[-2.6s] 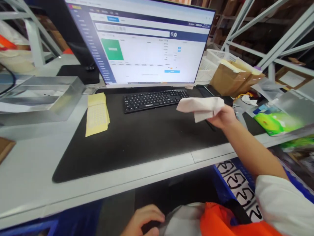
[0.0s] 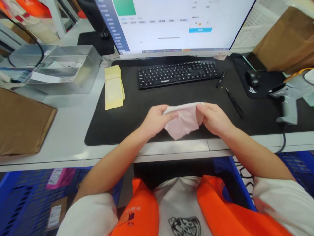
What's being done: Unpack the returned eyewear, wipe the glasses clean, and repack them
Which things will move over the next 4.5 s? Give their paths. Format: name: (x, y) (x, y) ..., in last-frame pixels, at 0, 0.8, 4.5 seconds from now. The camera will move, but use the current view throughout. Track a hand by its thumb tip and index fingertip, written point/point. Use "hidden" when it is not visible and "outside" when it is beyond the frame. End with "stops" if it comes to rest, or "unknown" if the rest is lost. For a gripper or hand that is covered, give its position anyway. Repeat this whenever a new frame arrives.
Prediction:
white cleaning cloth: (183, 119) (196, 111) (236, 77)
taped cardboard parcel with shipping label: (22, 121) (22, 121) outside
left hand: (180, 112)/(173, 116) (187, 135)/(189, 137) (21, 159)/outside
right hand: (197, 103)/(195, 112) (208, 97)/(207, 98) (207, 132)/(201, 125)

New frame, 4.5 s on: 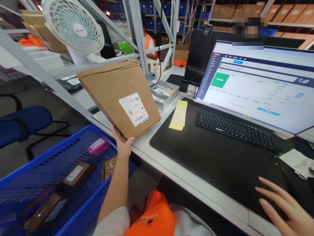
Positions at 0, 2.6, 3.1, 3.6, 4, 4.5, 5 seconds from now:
taped cardboard parcel with shipping label: (122, 98) (230, 143) (228, 144) (224, 145) (222, 144) (213, 141) (207, 139)
left hand: (134, 137)/(113, 124) (255, 119)/(262, 99) (257, 119)/(265, 103) (255, 119)/(263, 102) (252, 114)/(259, 100) (250, 105)/(254, 96) (255, 111)/(235, 106)

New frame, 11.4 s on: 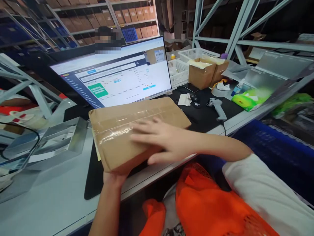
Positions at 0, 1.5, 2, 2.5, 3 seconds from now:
taped cardboard parcel with shipping label: (136, 133) (149, 129) (147, 128) (145, 128) (148, 126)
black utility knife: hidden (181, 124) (179, 124) (178, 122) (177, 119)
left hand: (113, 150)/(121, 145) (171, 140)/(170, 135) (174, 144)/(175, 137) stops
right hand: (149, 158)/(131, 138) (189, 125)/(182, 121) (186, 123)/(179, 120) (185, 121)/(178, 117) (183, 117)/(178, 115)

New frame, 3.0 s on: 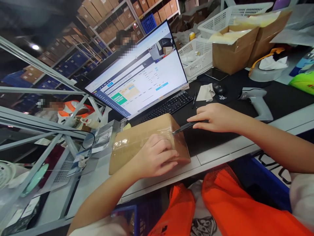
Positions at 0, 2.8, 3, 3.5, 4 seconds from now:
taped cardboard parcel with shipping label: (147, 143) (157, 156) (142, 157) (148, 152) (149, 154)
black utility knife: (185, 127) (144, 110) (165, 102) (222, 167) (220, 160)
left hand: (177, 161)/(178, 155) (167, 200)/(151, 199) (165, 195)/(162, 187) (181, 161)/(180, 141) (183, 159)/(183, 140)
right hand: (193, 126)/(187, 121) (145, 112)/(150, 117) (166, 110)/(172, 110) (230, 173)/(221, 164) (229, 169)/(221, 160)

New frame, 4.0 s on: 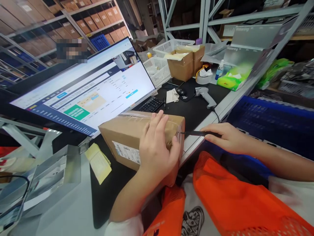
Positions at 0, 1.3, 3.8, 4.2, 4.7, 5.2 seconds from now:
taped cardboard parcel with shipping label: (141, 141) (142, 143) (131, 153) (121, 162) stops
black utility knife: (197, 134) (197, 131) (147, 80) (114, 158) (110, 163) (129, 150)
left hand: (173, 137)/(169, 116) (171, 145)/(170, 126) (120, 178)/(107, 177) (123, 181)/(113, 182) (123, 181)/(113, 183) (126, 184)/(116, 186)
right hand: (204, 136)/(198, 134) (203, 132)/(196, 128) (152, 89)/(148, 81) (131, 152)/(118, 153) (130, 158)/(113, 156) (147, 149)/(131, 146)

